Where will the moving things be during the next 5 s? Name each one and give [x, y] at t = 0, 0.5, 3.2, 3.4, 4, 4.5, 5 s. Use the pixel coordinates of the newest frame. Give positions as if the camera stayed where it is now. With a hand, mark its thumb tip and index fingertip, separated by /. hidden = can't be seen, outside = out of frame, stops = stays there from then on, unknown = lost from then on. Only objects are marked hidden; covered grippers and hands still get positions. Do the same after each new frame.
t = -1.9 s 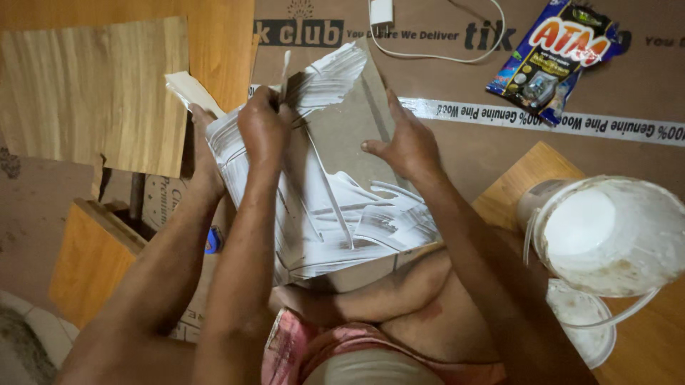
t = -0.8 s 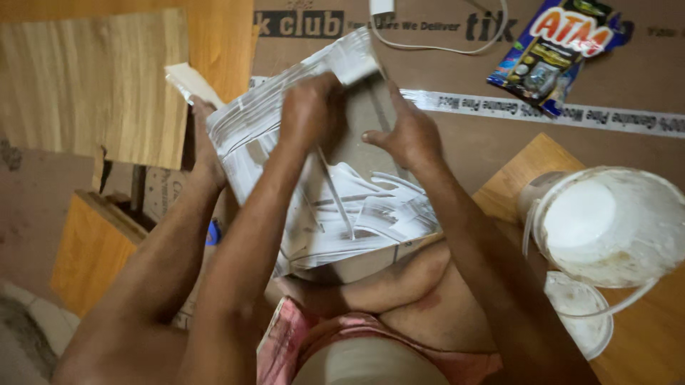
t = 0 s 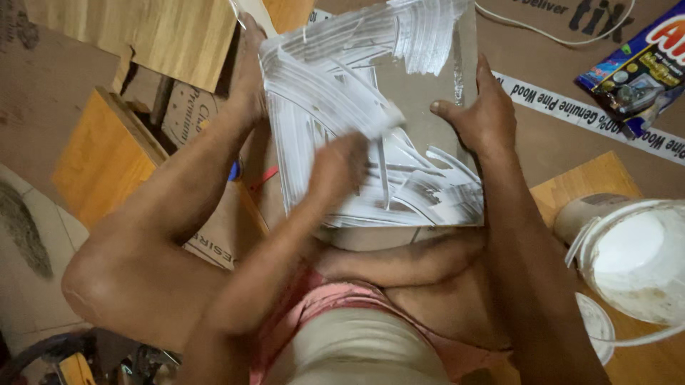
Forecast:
small flat glue spreader: [377, 126] [306, 91] [351, 135] [378, 61] [470, 31] [452, 20] [420, 38]
left hand: [356, 154]/[363, 149] [299, 131]/[297, 128] [323, 154]/[320, 151] [367, 61]/[359, 59] [446, 50]/[447, 39] [438, 28]/[440, 16] [389, 73]/[387, 58]
right hand: [433, 112]/[480, 56] [429, 112]/[475, 56] [475, 81]/[479, 62] [469, 98]/[469, 73] [461, 112]/[463, 87] stops

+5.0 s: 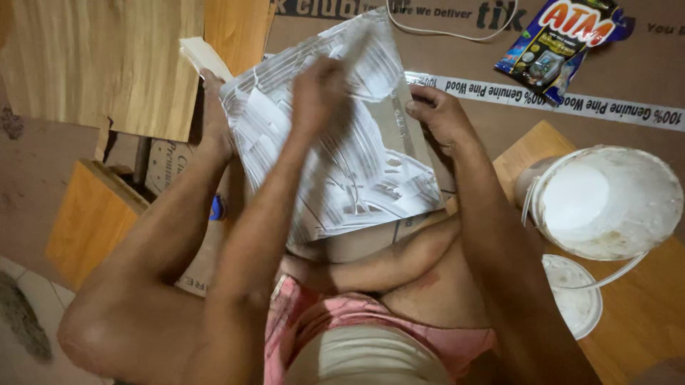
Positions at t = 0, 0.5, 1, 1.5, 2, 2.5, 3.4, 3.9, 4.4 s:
small flat glue spreader: [359, 45] [277, 81] [410, 32] [250, 124] [427, 64] [243, 135] [413, 104] [306, 123] [276, 132]
left hand: [337, 80]/[333, 66] [275, 104]/[273, 103] [390, 37]/[387, 34] [251, 139]/[247, 137] [416, 97]/[412, 95] [245, 158]/[240, 157] [406, 126]/[400, 127] [300, 145]/[290, 143] [273, 155]/[268, 155]
right hand: [409, 108]/[409, 89] [408, 107]/[409, 84] [417, 104]/[419, 90] [434, 147]/[433, 133] [437, 150]/[438, 142] [456, 173]/[451, 166] [452, 203]/[451, 189] [454, 204]/[463, 183] [453, 216]/[457, 187]

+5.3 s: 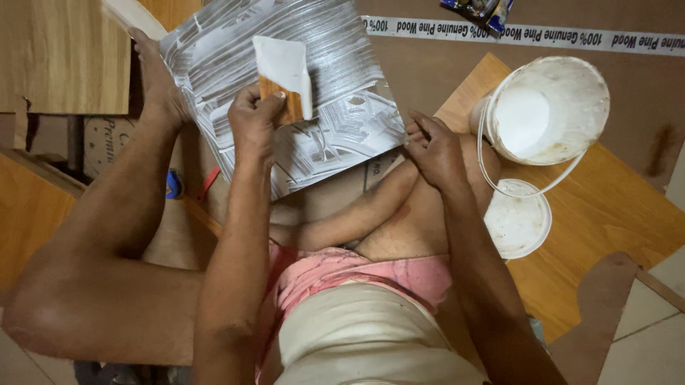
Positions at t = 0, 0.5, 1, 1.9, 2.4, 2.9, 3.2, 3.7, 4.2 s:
glue-coated square laminate sheet: [287, 77] [286, 85] [288, 80] [290, 86] [292, 86] [286, 86] [279, 73] [275, 72] [253, 17]
small flat glue spreader: [284, 77] [359, 82] [272, 83] [371, 39] [396, 77] [406, 111] [250, 85] [176, 110] [137, 28]
left hand: [276, 92]/[273, 90] [356, 110]/[353, 103] [279, 105]/[275, 101] [366, 58]/[364, 58] [381, 101]/[380, 99] [379, 117]/[379, 114] [244, 110]/[238, 106] [176, 125]/[178, 123] [141, 48]/[138, 45]
right hand: [409, 141]/[411, 111] [412, 140]/[415, 109] [412, 140]/[416, 111] [415, 139]/[418, 126] [413, 137]/[422, 125] [415, 134]/[426, 124] [415, 105]/[417, 89] [368, 34]/[360, 33] outside

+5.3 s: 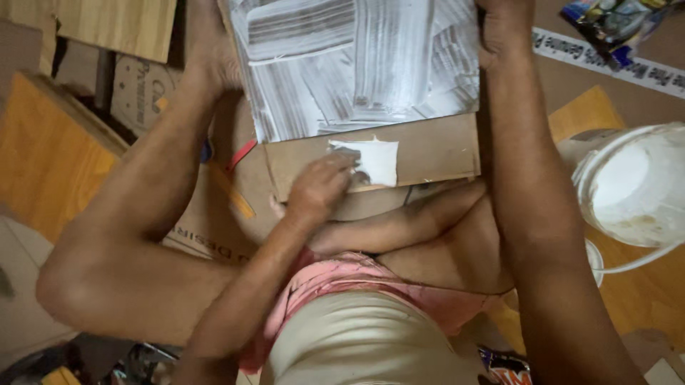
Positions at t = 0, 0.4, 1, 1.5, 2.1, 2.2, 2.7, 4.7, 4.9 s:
glue-coated square laminate sheet: hidden [353, 30] [359, 13] [358, 26] outside outside [379, 2] [433, 1] outside
small flat glue spreader: [367, 163] [347, 207] outside [292, 145] [298, 125] [286, 73] [351, 11] [463, 126] [467, 93]
left hand: [348, 180]/[352, 171] [318, 203]/[327, 192] [268, 7]/outside [262, 155]/[267, 150] [262, 139]/[266, 126] [255, 75]/[252, 67] [315, 17]/[315, 21] [421, 134]/[438, 122] [422, 119]/[444, 101]

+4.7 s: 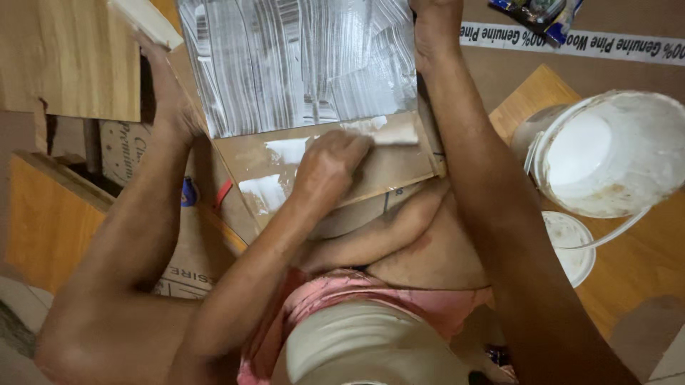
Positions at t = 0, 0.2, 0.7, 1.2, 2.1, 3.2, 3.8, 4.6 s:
glue-coated square laminate sheet: [300, 43] [301, 40] [300, 41] [303, 39] [308, 34] [438, 4] stops
small flat glue spreader: [387, 137] [380, 107] [384, 128] [395, 153] [301, 176] [327, 189] [255, 139] [285, 211]
left hand: [351, 152]/[362, 139] [348, 139]/[360, 119] [353, 143]/[364, 131] [366, 164]/[378, 145] [277, 195]/[276, 184] [298, 200]/[308, 187] [249, 168]/[251, 150] [264, 220]/[268, 218]

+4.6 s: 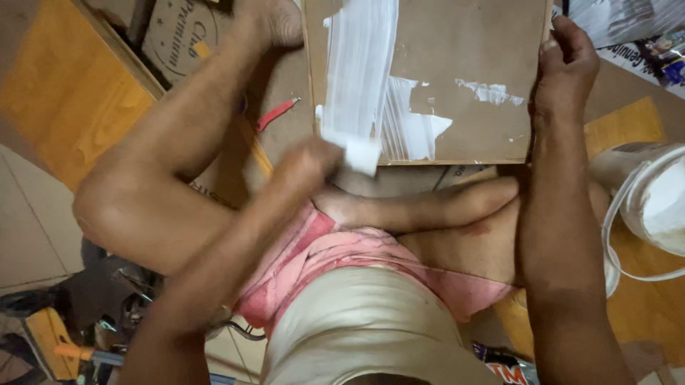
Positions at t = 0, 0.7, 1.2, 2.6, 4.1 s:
small flat glue spreader: [353, 153] [327, 160] [339, 96] [293, 59] [349, 38]
left hand: [329, 154]/[333, 154] [303, 158]/[309, 154] [318, 115]/[328, 100] [284, 86]/[280, 78] [331, 60]/[334, 62]
right hand: [546, 40]/[558, 18] [551, 40]/[560, 14] [560, 35]/[568, 15] [569, 24]/[576, 3] [575, 29]/[580, 9]

